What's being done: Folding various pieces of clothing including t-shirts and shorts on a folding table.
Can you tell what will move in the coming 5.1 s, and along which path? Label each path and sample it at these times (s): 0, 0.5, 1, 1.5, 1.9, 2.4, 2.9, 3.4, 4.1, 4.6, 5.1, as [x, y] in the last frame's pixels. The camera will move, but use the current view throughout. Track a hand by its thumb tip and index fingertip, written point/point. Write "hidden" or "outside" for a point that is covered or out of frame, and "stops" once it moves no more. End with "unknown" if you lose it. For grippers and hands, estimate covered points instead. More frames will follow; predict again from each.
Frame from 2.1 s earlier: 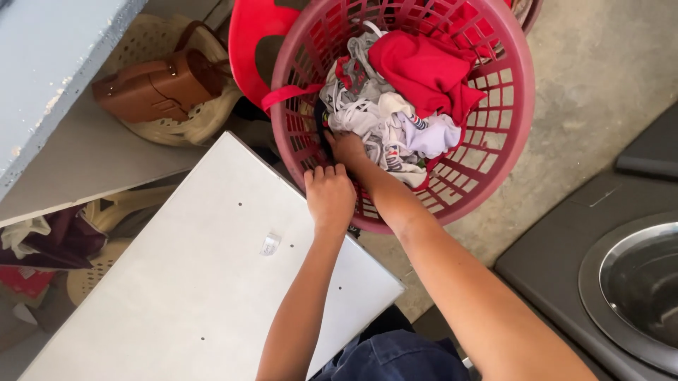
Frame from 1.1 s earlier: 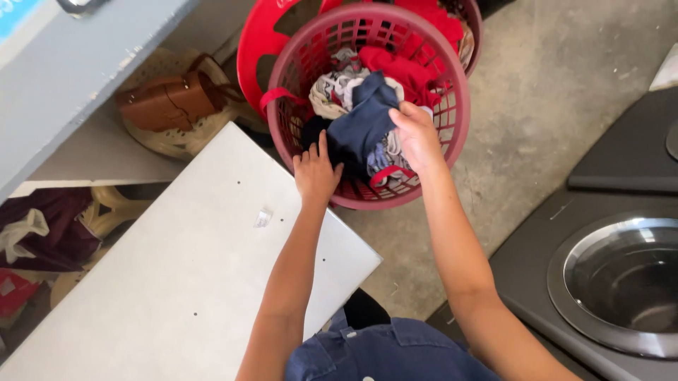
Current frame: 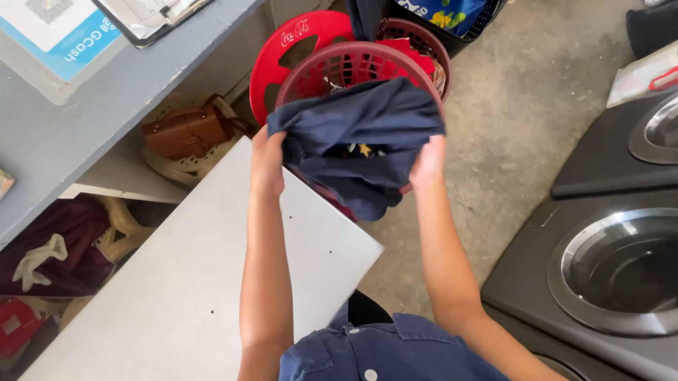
navy Toy Story t-shirt: [358, 138] [388, 205] [455, 313] [460, 378] [449, 379] [429, 342] [426, 351] [422, 339] [417, 318] [413, 347] [426, 341]
left hand: [287, 124]/[289, 116] [388, 229]/[373, 177] [443, 266]/[457, 255] [512, 345]/[495, 324] [512, 370]/[492, 352] [427, 301]/[421, 294] [444, 334]/[436, 320] [442, 320]/[437, 329] [454, 340]/[456, 337] [411, 306]/[416, 313] [440, 353]/[441, 351]
right hand: [368, 152]/[386, 113] [379, 207]/[401, 179] [503, 346]/[538, 325] [489, 351]/[494, 350] [435, 324]/[438, 312] [479, 327]/[487, 317] [482, 353]/[499, 346] [461, 333]/[478, 330] [450, 325]/[454, 322] [527, 356]/[523, 355] [498, 339]/[495, 333]

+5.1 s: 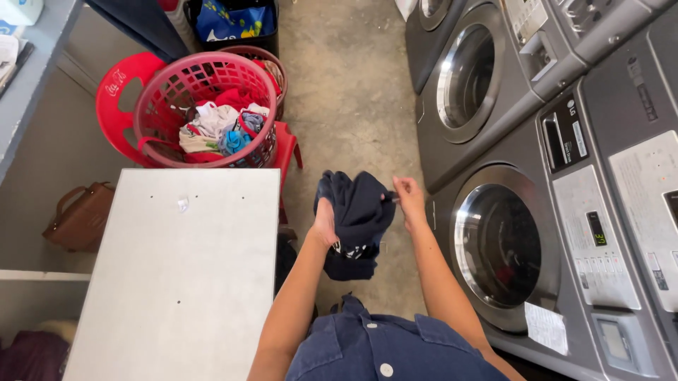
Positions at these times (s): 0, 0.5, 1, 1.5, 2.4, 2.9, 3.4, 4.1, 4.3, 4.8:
navy Toy Story t-shirt: [356, 222] [353, 204] [367, 239] [348, 201] [361, 227] [345, 218] [360, 220] [375, 198] [365, 173] [341, 212]
left hand: [371, 223]/[377, 225] [337, 246]/[342, 243] [360, 210]/[360, 210] [332, 173]/[345, 183] [360, 182]/[394, 200] [305, 175]/[317, 188] [367, 195]/[363, 183] [371, 217]/[358, 199] [375, 205]/[350, 180] [351, 145]/[335, 147]
right hand: [389, 178]/[391, 180] [417, 143]/[418, 138] [379, 202]/[393, 188] [398, 216]/[390, 211] [372, 210]/[371, 206] [416, 192]/[419, 182] [389, 226]/[390, 183] [386, 164]/[385, 166] [388, 155]/[386, 155] [354, 180]/[358, 171]

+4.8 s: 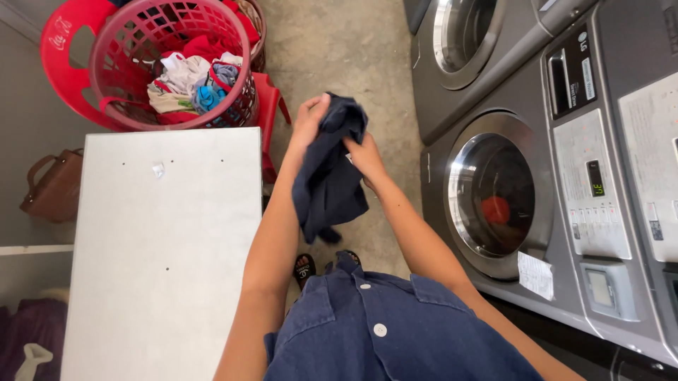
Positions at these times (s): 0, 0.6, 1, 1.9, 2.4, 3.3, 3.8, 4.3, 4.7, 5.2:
navy Toy Story t-shirt: [328, 171] [336, 162] [335, 172] [360, 154] [368, 140] [363, 143] [352, 144] [204, 228] [199, 272] [207, 256]
left hand: [332, 96]/[317, 100] [305, 119]/[313, 127] [315, 115]/[319, 119] [242, 161]/[248, 146] [264, 139]/[256, 129] [234, 119]/[236, 115] [230, 172]/[236, 181] outside [148, 363]/[129, 372] [123, 283]/[98, 297]
right hand: [340, 136]/[344, 126] [360, 134]/[359, 130] [343, 150]/[342, 143] [484, 122]/[480, 114] [482, 109]/[490, 101] [501, 118]/[503, 114] [473, 86]/[473, 79] unknown

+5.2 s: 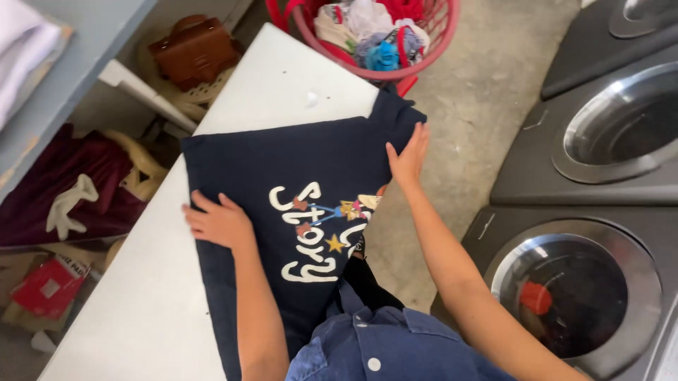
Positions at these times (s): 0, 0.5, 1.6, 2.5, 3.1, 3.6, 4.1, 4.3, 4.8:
navy Toy Story t-shirt: [302, 217] [303, 209] [320, 223] [281, 255] [292, 279] [254, 284] [13, 271] [175, 220] [212, 245]
left hand: [221, 194]/[196, 192] [209, 204]/[203, 217] [256, 197]/[246, 200] [149, 317]/[138, 311] [158, 362]/[163, 359] outside outside outside outside
right hand: [390, 142]/[416, 122] [411, 137]/[408, 139] [425, 124]/[426, 127] [373, 160]/[386, 156] [406, 184]/[418, 173] [333, 76]/[341, 77] [282, 38]/[290, 21] [314, 88]/[322, 71] [365, 155]/[366, 149]

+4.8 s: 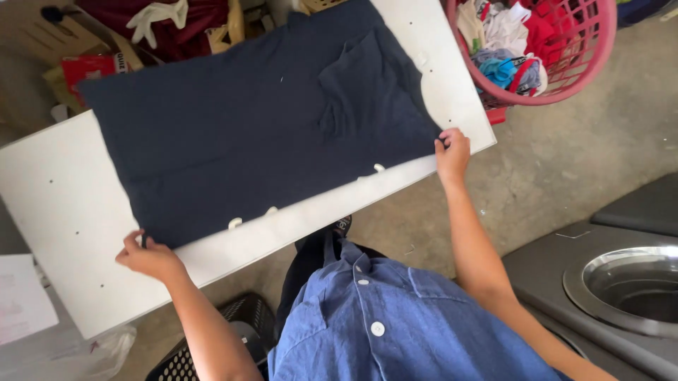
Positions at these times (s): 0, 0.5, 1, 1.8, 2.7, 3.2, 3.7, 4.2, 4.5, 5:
navy Toy Story t-shirt: [265, 132] [273, 155] [276, 158] [279, 152] [288, 150] [285, 157] [268, 148] [285, 172] [278, 178] [277, 178]
left hand: [145, 234]/[136, 239] [200, 179]/[183, 169] [374, 105]/[366, 81] [340, 112]/[330, 97] [215, 172]/[194, 159] [138, 129]/[106, 143] [109, 148]/[95, 149] [179, 208]/[181, 194] [342, 102]/[331, 108] [345, 144]/[330, 131]
right hand: [440, 138]/[446, 133] [398, 119]/[411, 100] [389, 58]/[393, 57] [390, 61]/[391, 57] [367, 119]/[376, 91] [363, 41]/[385, 29] [377, 23]/[379, 16] [422, 109]/[423, 100] [401, 95]/[417, 91] [397, 110]/[407, 100]

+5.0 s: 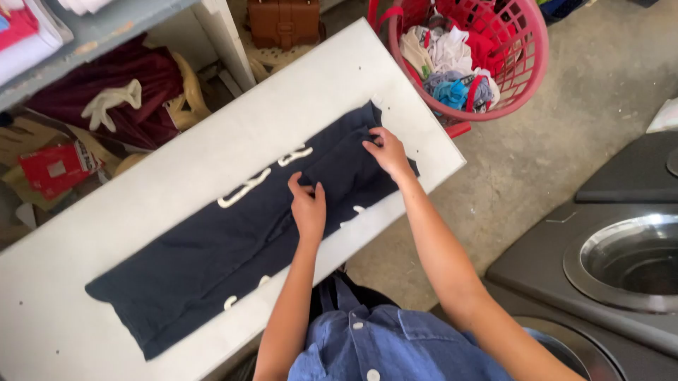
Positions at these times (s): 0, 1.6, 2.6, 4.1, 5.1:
navy Toy Story t-shirt: [254, 233] [258, 195] [340, 153] [339, 155] [332, 116]
left hand: [316, 189]/[300, 178] [157, 203]/[159, 188] [314, 156]/[292, 136] [322, 173]/[296, 153] [308, 152]/[302, 117]
right hand: [362, 145]/[369, 134] [266, 181]/[263, 161] [362, 130]/[375, 105] [377, 91]/[387, 77] [356, 105]/[336, 109]

